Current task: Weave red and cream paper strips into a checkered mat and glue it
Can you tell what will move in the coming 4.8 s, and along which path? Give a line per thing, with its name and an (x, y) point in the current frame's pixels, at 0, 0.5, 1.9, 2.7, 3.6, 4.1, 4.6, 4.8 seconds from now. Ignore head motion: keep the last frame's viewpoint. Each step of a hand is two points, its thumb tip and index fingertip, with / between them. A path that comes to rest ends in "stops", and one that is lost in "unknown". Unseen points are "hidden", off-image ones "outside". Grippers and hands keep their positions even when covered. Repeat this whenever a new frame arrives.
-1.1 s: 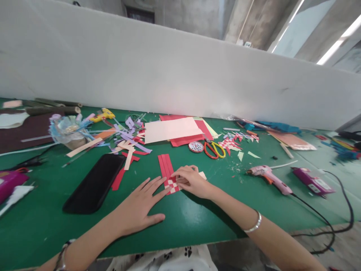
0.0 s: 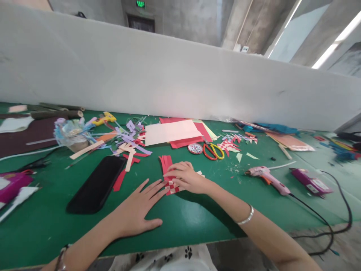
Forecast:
cream paper strip: hidden (185, 176) (185, 180) (184, 174) (167, 174) (165, 177) (164, 174) (164, 174)
cream paper strip: hidden (188, 182) (188, 182) (188, 182) (185, 172) (191, 173) stops
left hand: (162, 222)/(171, 191) (161, 222)/(170, 191) (179, 212)/(179, 190) (178, 185)/(175, 188) (169, 179)/(171, 180) (170, 179)/(172, 179) (173, 182)/(174, 183) (172, 181)/(173, 183)
right hand: (173, 179)/(165, 178) (165, 169)/(166, 167) (190, 176)/(195, 182) (183, 166)/(200, 170) (183, 171)/(182, 166) (187, 174)/(185, 171) (186, 180)/(183, 177) (185, 179)/(183, 176)

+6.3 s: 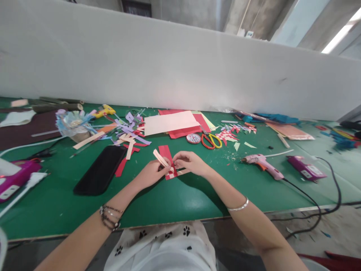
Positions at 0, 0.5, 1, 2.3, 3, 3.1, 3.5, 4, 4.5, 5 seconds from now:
right hand: (176, 163)/(174, 162) (178, 160)/(173, 159) (168, 155)/(161, 147) (169, 155)/(161, 145) (167, 154)/(165, 144) (167, 153)/(165, 145) (168, 159)/(167, 149) (172, 164)/(177, 165) stops

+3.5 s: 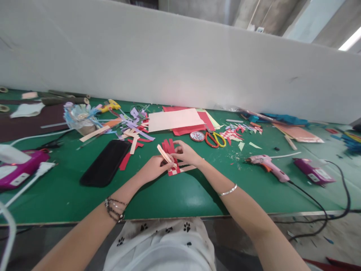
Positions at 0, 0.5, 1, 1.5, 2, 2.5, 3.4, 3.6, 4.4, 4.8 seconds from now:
cream paper strip: (164, 154) (163, 155) (163, 155) (163, 155) (163, 157) (166, 154) (165, 163) (167, 166) stops
cream paper strip: (166, 154) (165, 154) (166, 154) (165, 154) (165, 156) (190, 157) (190, 158) (191, 158) (180, 154) (190, 159)
red paper strip: (171, 147) (174, 146) (174, 147) (172, 147) (173, 146) (174, 145) (172, 147) (175, 148) (180, 145) (179, 143)
right hand: (171, 156)/(170, 146) (175, 161)/(180, 162) (177, 160)/(176, 160) (176, 162)/(178, 162) (176, 160)/(179, 163) (177, 160)/(183, 163) (177, 160)/(177, 155) (178, 160)/(178, 154) (179, 163)/(178, 163) (179, 162)/(179, 162)

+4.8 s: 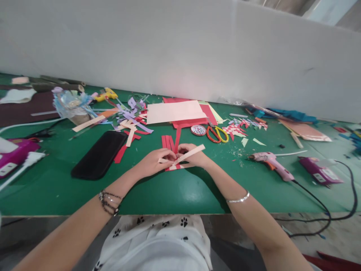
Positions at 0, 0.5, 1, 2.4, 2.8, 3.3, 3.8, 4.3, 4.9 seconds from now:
cream paper strip: (164, 160) (169, 150) (183, 154) (155, 156) stops
cream paper strip: (189, 154) (190, 154) (191, 156) (157, 154) (157, 155) (157, 155) (157, 156) (157, 156) hidden
red paper strip: (178, 136) (170, 140) (178, 139) (177, 160) (178, 157) (176, 155) (176, 155) (181, 153) (193, 161)
left hand: (175, 162)/(175, 162) (176, 167)/(177, 161) (179, 168)/(178, 166) (172, 161)/(171, 166) stops
right hand: (177, 156)/(177, 157) (175, 159)/(175, 156) (175, 160)/(179, 157) (178, 160)/(179, 159) (176, 159)/(173, 145) (176, 155)/(170, 143) (178, 155)/(167, 148) (179, 159)/(176, 139) (190, 170)/(185, 169)

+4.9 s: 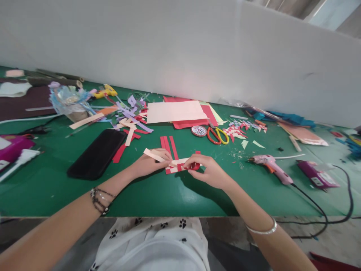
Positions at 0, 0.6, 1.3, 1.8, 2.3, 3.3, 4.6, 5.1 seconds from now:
cream paper strip: (155, 156) (155, 155) (158, 152) (174, 150) (163, 162) (147, 162) hidden hidden
red paper strip: (193, 163) (191, 177) (189, 174) stops
left hand: (172, 162)/(171, 167) (173, 161)/(172, 165) (174, 158)/(172, 161) (175, 154)/(179, 156) (170, 151)/(169, 159) (187, 160)/(182, 163) (184, 155)/(180, 163) (177, 157)/(167, 163)
right hand: (190, 172)/(185, 170) (192, 184)/(187, 186) (191, 181)/(185, 183) stops

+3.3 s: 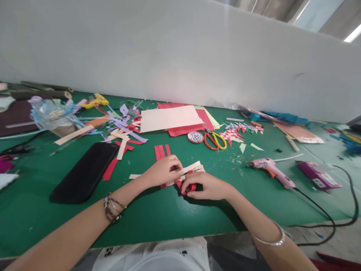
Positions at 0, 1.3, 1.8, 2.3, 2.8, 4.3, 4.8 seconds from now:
left hand: (185, 172)/(180, 175) (181, 168)/(177, 176) (173, 170)/(163, 176) (169, 171)/(171, 175) (170, 174)/(171, 177) (169, 175)/(169, 182) (171, 176)/(169, 183)

